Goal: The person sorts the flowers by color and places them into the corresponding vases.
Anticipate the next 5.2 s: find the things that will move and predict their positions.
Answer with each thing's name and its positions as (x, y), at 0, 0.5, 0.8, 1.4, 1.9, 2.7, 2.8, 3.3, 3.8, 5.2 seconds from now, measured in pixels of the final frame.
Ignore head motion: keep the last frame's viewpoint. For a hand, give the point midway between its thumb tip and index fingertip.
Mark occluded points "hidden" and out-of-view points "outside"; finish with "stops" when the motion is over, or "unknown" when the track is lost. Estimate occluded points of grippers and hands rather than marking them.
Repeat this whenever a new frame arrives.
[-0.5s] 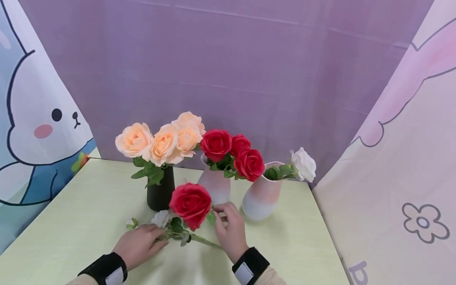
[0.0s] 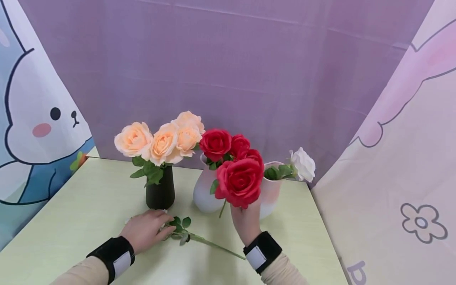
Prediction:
red rose: (239, 184) (263, 168) (297, 155) (315, 163) (280, 168) (236, 173) (234, 175) stops
left hand: (173, 221) (179, 213) (185, 204) (189, 202) (190, 206) (191, 212) (191, 213) (181, 214) (169, 218) (146, 234)
right hand: (229, 189) (243, 173) (253, 156) (261, 154) unknown

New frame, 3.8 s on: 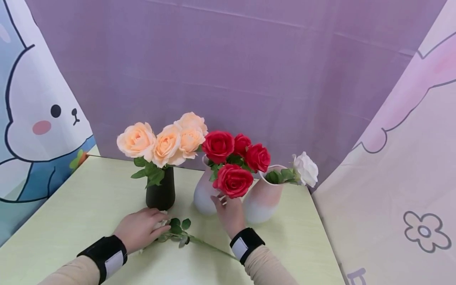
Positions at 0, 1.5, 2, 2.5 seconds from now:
left hand: (169, 220) (146, 236) (144, 235) (145, 229)

